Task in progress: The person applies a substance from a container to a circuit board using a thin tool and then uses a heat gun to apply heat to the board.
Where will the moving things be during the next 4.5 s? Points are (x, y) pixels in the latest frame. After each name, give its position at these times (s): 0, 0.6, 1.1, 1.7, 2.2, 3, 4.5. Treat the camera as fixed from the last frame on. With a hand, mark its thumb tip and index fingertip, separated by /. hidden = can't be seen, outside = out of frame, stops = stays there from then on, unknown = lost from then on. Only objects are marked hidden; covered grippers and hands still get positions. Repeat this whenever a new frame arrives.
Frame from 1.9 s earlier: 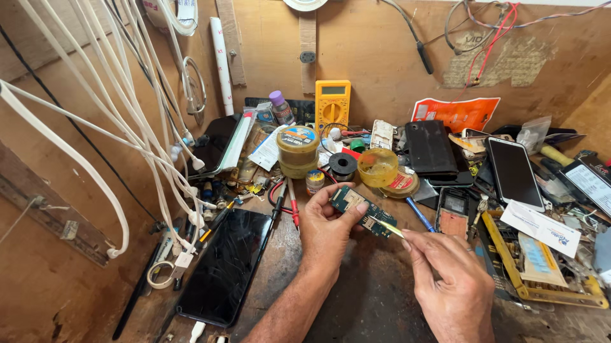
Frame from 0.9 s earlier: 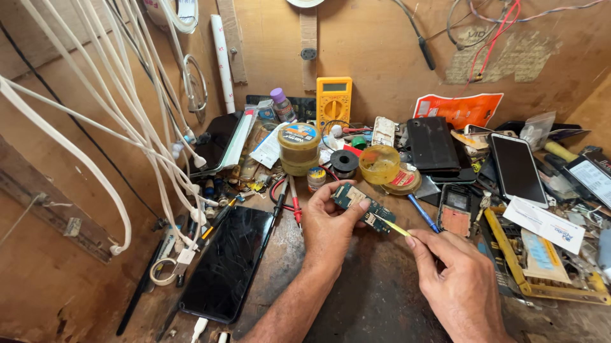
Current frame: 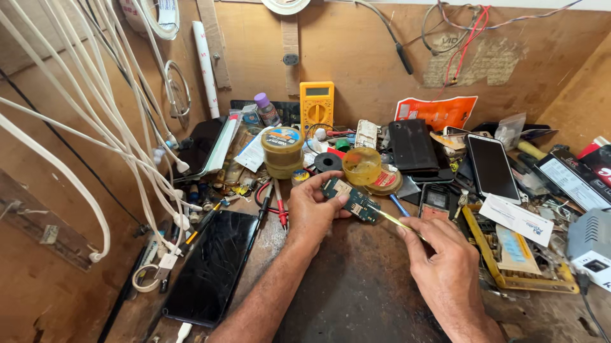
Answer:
small green circuit board: (352, 200) (352, 201) (349, 198) (350, 202) (351, 202) (374, 236) (374, 236)
thin yellow-green screwdriver: (399, 223) (388, 219) (390, 225) (382, 226) (383, 228) (422, 227) (402, 210)
left hand: (346, 196)/(342, 173) (346, 197)/(342, 174) (342, 195)/(333, 178) (344, 197)/(329, 178) (343, 198)/(329, 180) (362, 202)/(351, 203) (368, 186)/(342, 146)
right hand: (401, 232)/(406, 220) (392, 228)/(396, 216) (396, 236)/(398, 224) (388, 236)/(392, 227) (390, 238)/(394, 227) (418, 224)/(424, 217) (400, 215)/(404, 199)

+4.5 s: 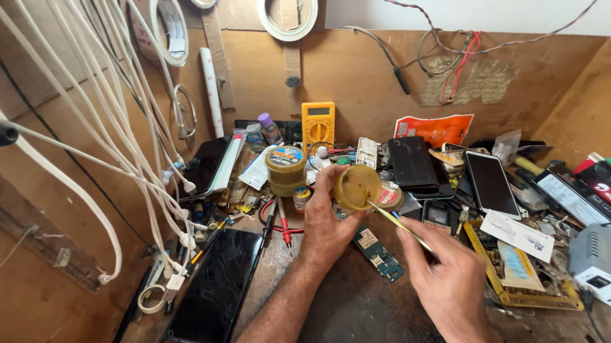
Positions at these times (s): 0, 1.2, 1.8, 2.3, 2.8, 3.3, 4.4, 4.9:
thin yellow-green screwdriver: (405, 229) (389, 203) (392, 210) (389, 209) (399, 206) (387, 209) (391, 208) (385, 213)
left hand: (371, 204)/(344, 166) (368, 217)/(354, 167) (353, 216)/(360, 170) (356, 213)/(353, 166) (370, 211)/(351, 166) (367, 211)/(350, 168) (366, 216)/(355, 170) (365, 215)/(349, 170)
right hand: (403, 234)/(406, 218) (386, 208)/(386, 194) (389, 213)/(394, 204) (399, 215)/(393, 213) (396, 205)/(400, 199) (378, 206)/(384, 195) (384, 207)/(392, 202) (378, 210)/(384, 203)

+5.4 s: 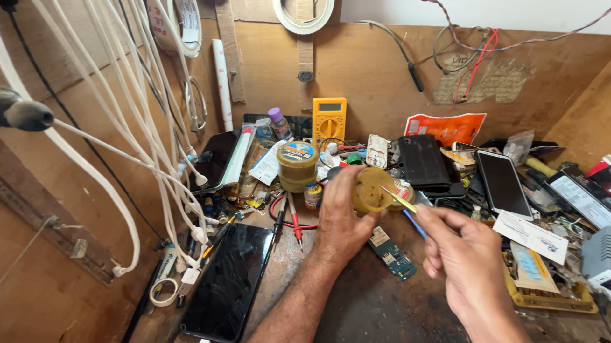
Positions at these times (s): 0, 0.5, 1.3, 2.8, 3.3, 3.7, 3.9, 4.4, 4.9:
thin yellow-green screwdriver: (408, 205) (450, 220) (449, 276) (433, 284) (429, 281) (441, 287) (431, 284) (441, 286) (441, 286)
left hand: (381, 211)/(363, 166) (393, 207)/(371, 164) (385, 252)/(393, 225) (378, 248)/(382, 232) stops
right hand: (424, 213)/(416, 217) (472, 238)/(459, 238) (450, 278)/(455, 265) (432, 287)/(435, 273) (437, 293)/(438, 279) (441, 290)/(444, 277) (433, 289)/(436, 275) (443, 291)/(445, 278) (442, 289)/(444, 275)

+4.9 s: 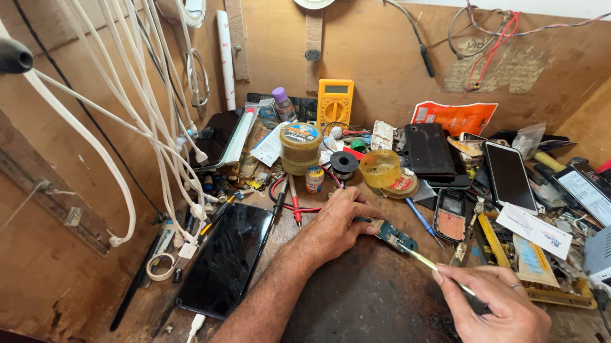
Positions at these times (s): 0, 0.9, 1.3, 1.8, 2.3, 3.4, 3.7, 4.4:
thin yellow-green screwdriver: (441, 273) (443, 276) (429, 271) (445, 277) (440, 275) (430, 259) stops
right hand: (441, 276)/(445, 263) (442, 278)/(447, 265) (430, 276)/(432, 260) (445, 281)/(450, 268) (440, 282)/(446, 267) (431, 266)/(435, 253) (435, 267)/(434, 255) (436, 267)/(436, 251)

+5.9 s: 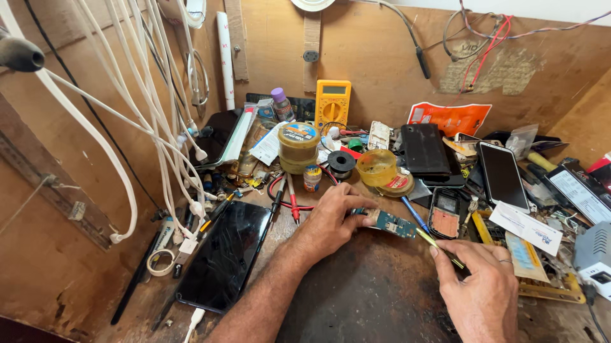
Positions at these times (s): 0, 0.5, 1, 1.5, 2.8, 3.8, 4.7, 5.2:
small green circuit board: (386, 222) (402, 198) (426, 215) (387, 226) (354, 210) (357, 227) stops
thin yellow-green screwdriver: (441, 250) (423, 245) (417, 257) stops
left hand: (373, 222)/(375, 205) (374, 205)/(381, 196) (386, 211)/(393, 208) (375, 204)/(377, 215) (353, 190)/(350, 190) (324, 159)/(319, 155) (268, 167)/(269, 168) (264, 152)/(258, 155)
right hand: (436, 254)/(442, 245) (433, 249)/(448, 235) (425, 228)/(437, 228) (402, 238)/(397, 217) (500, 188)/(505, 179) (422, 206)/(430, 199) (416, 210)/(422, 204) (419, 210)/(423, 205)

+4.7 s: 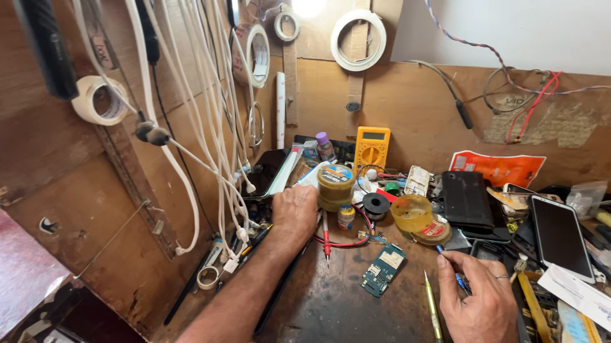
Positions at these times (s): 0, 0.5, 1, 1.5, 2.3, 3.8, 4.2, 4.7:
small green circuit board: (383, 270) (383, 270) (383, 270) (385, 262) (388, 249) (391, 257) (411, 269) (411, 272)
thin wooden stick: hidden (303, 182) (366, 211) (440, 246) (457, 264) hidden (455, 233) (422, 244)
left hand: (306, 203)/(307, 204) (302, 191)/(297, 193) (354, 234)/(360, 241) (406, 248)/(406, 246) (398, 249)/(380, 237) (401, 246)/(398, 237) (420, 258)/(420, 246) (422, 264)/(418, 250)
right hand: (442, 260)/(448, 255) (444, 261)/(449, 257) (431, 269)/(438, 253) (472, 259)/(460, 251) (466, 260)/(451, 248) (479, 255)/(476, 235) (437, 248)/(456, 212) (408, 279)/(417, 222)

